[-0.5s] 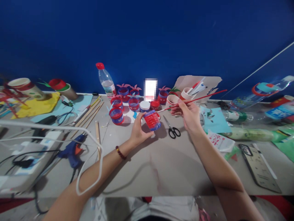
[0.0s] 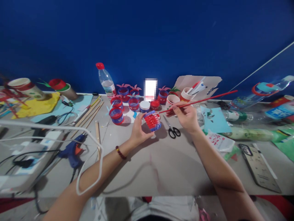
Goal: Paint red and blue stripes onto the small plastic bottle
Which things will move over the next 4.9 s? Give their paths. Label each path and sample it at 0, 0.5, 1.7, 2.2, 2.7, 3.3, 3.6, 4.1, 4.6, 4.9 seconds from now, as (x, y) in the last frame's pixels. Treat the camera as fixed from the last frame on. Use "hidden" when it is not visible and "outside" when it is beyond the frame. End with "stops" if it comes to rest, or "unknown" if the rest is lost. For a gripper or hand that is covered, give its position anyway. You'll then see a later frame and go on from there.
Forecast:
long red paintbrush: (198, 102) (200, 101) (205, 100) stops

